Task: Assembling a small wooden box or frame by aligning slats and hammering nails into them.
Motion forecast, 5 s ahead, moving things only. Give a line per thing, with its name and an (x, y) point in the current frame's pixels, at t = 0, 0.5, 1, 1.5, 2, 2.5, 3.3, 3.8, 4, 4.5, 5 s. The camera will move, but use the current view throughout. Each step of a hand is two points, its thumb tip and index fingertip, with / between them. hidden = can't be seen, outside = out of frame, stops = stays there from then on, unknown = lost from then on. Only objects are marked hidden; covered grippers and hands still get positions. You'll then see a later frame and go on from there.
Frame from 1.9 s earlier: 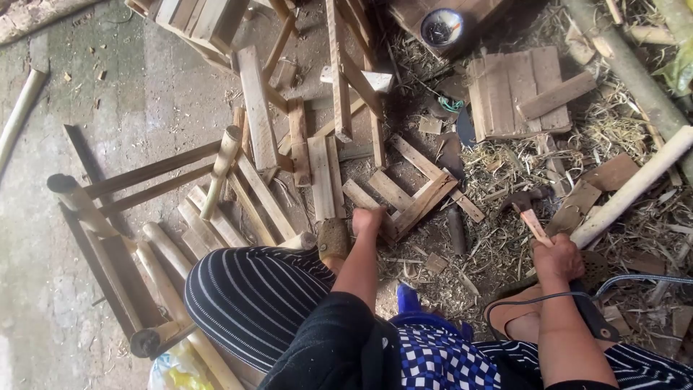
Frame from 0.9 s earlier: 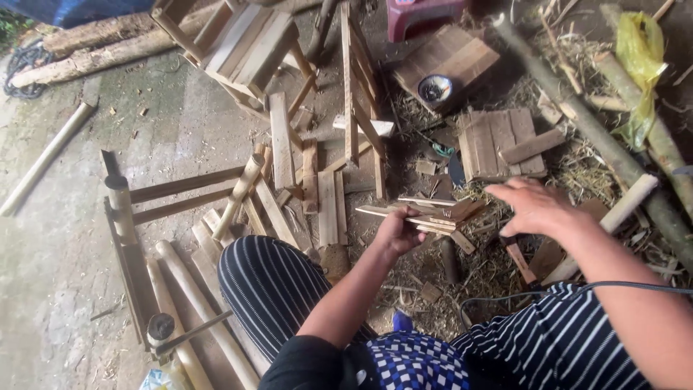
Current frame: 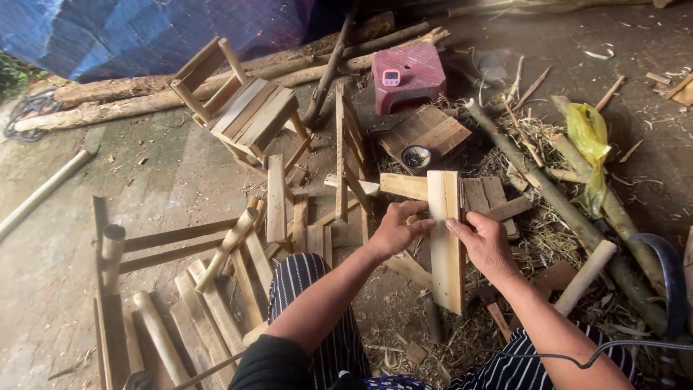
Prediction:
small slatted wooden frame: (435, 233) (433, 233) (455, 256) (450, 231) (457, 220) (457, 222) (450, 217) (445, 214) (450, 219) (434, 225) (436, 215)
left hand: (438, 226)/(439, 210) (419, 209)/(415, 204) (419, 230)/(421, 214) (412, 200)/(409, 194) (409, 199)/(410, 191) (410, 207)/(413, 183) (407, 200)/(408, 184) (429, 228)/(430, 197) (440, 244)/(441, 217) (434, 246)/(433, 213) (450, 250)/(442, 213)
right hand: (451, 220)/(460, 236) (458, 212)/(456, 229) (457, 223)/(453, 233) (502, 206)/(502, 198) (529, 212)/(530, 197) (533, 209)/(534, 199) (531, 200)/(528, 198) (449, 220)/(469, 185) (426, 229)/(454, 196) (429, 244)/(450, 205) (440, 245)/(455, 204)

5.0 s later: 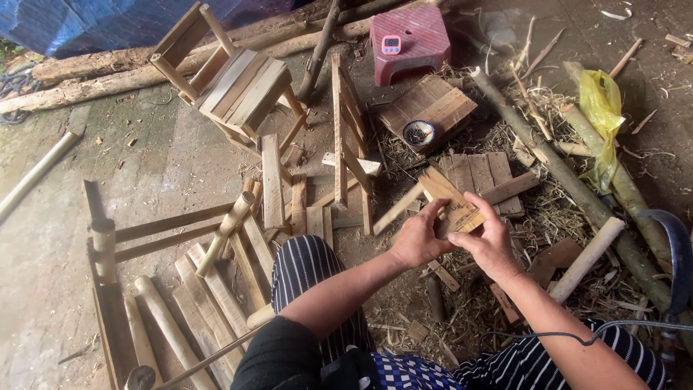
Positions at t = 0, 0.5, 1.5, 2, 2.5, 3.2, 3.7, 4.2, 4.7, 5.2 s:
small slatted wooden frame: (444, 206) (428, 203) (501, 173) (497, 176) (482, 188) (472, 223) (477, 227) (480, 228) (472, 234) (470, 236)
left hand: (459, 242)/(450, 202) (468, 249)/(449, 212) (339, 188)/(333, 168) (342, 197)/(336, 177) (377, 190)/(373, 177) (400, 175)/(407, 166) (405, 183)/(408, 177) (403, 178)/(413, 172) (399, 177)/(409, 177) (398, 176)/(410, 181)
right hand: (448, 238)/(464, 194) (472, 215)/(479, 205) (567, 197)/(553, 187) (561, 193)/(551, 175) (545, 204)/(553, 197) (544, 217)/(548, 217) (542, 216)/(544, 209) (551, 216)/(550, 206) (548, 209)/(545, 204) (545, 212)/(542, 212)

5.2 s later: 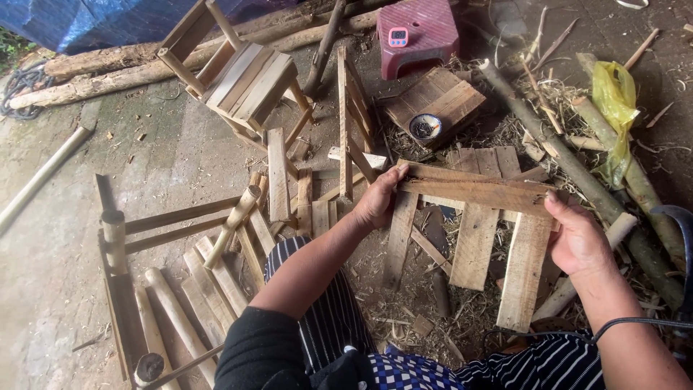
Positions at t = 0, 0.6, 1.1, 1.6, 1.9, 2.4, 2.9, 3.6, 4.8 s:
small slatted wooden frame: (474, 225) (491, 232) (498, 236) (493, 236) (486, 221) (478, 236) (453, 254) (453, 238) (435, 230)
left hand: (402, 166)/(415, 171) (410, 169)/(445, 185) (418, 181)/(450, 204) (417, 190)/(448, 194) (406, 182)/(435, 180) (430, 210)/(456, 217) (437, 208)/(458, 228) (426, 189)/(453, 208) (436, 200)/(444, 230)
right hand: (552, 201)/(548, 200) (568, 195)/(566, 191) (569, 193)/(570, 184) (565, 188)/(558, 180) (545, 196)/(545, 190) (525, 208)/(524, 199) (484, 215)/(483, 216) (482, 218)/(494, 189) (472, 218)/(484, 190)

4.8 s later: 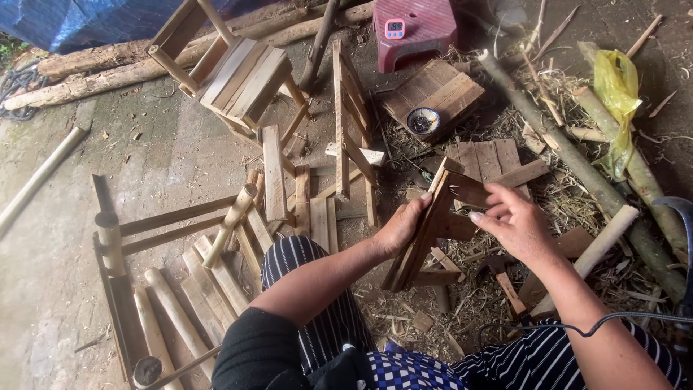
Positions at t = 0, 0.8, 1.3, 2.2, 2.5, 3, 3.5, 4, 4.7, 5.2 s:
small slatted wooden frame: (435, 227) (450, 223) (450, 222) (456, 210) (455, 198) (433, 191) (437, 233) (422, 267) (413, 272) (413, 269)
claw hammer with black grip: (512, 297) (512, 297) (512, 297) (512, 297) (512, 297) (512, 297) (512, 297) (512, 297) (514, 291) (457, 227)
left hand: (435, 197)/(444, 228) (458, 237)/(446, 226) (455, 230)/(458, 222) (446, 219)/(445, 234) (449, 226)/(439, 202) (452, 233)/(437, 189) (439, 209)/(444, 215) (403, 248)/(403, 254) (394, 289)/(373, 277) (388, 281)/(376, 269)
right hand: (473, 215)/(486, 186) (457, 219)/(468, 201) (456, 220)/(474, 198) (472, 221)/(485, 185) (476, 224)/(482, 190) (486, 214)/(491, 197) (486, 198)/(477, 189) (535, 251)/(537, 251) (522, 313)/(531, 312) (472, 252)/(463, 244)

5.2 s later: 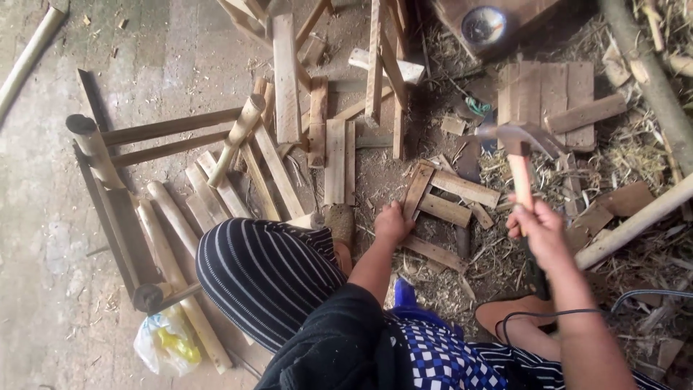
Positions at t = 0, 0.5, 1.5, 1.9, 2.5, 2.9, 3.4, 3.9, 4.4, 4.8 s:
claw hammer with black grip: (524, 195) (457, 192) (461, 182) (451, 187) (456, 185) (444, 194) (452, 169) (455, 165) (452, 179) (433, 204)
left hand: (409, 224)/(397, 209) (421, 219)/(395, 215) (420, 221)/(396, 221) (421, 220)/(397, 221) (421, 223)/(398, 224) (423, 222)/(397, 222) (423, 221)/(396, 221) (421, 223)/(396, 223) stops
right hand: (519, 208)/(509, 197) (458, 205)/(461, 220) (472, 195)/(471, 204) (459, 199)/(462, 217) (464, 196)/(464, 217) (450, 206)/(457, 217) (455, 180)/(453, 199) (468, 173)/(459, 190) (462, 182)/(457, 198) (442, 211)/(451, 223)

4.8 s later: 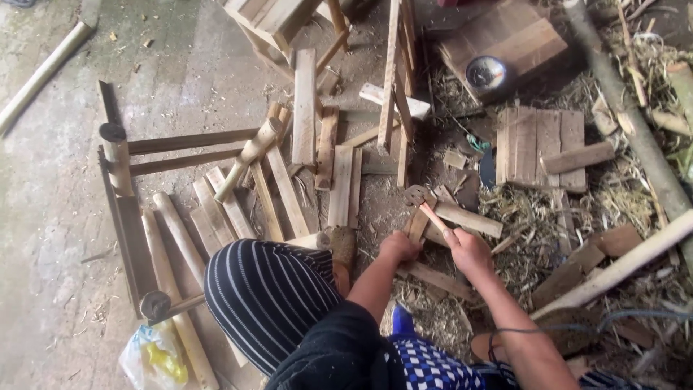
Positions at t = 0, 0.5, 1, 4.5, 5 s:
small slatted wooden frame: (442, 244) (443, 241) (443, 244) (450, 241) (456, 214)
claw hammer with black grip: (440, 224) (448, 217) (468, 208) (529, 259) (529, 259)
left hand: (426, 249)/(402, 247) (425, 248)/(400, 247) (426, 249)/(402, 248) (432, 228)/(431, 221) (457, 199)/(459, 187)
right hand: (445, 233)/(452, 245) (448, 227)/(457, 244) (469, 212)/(465, 225) unknown

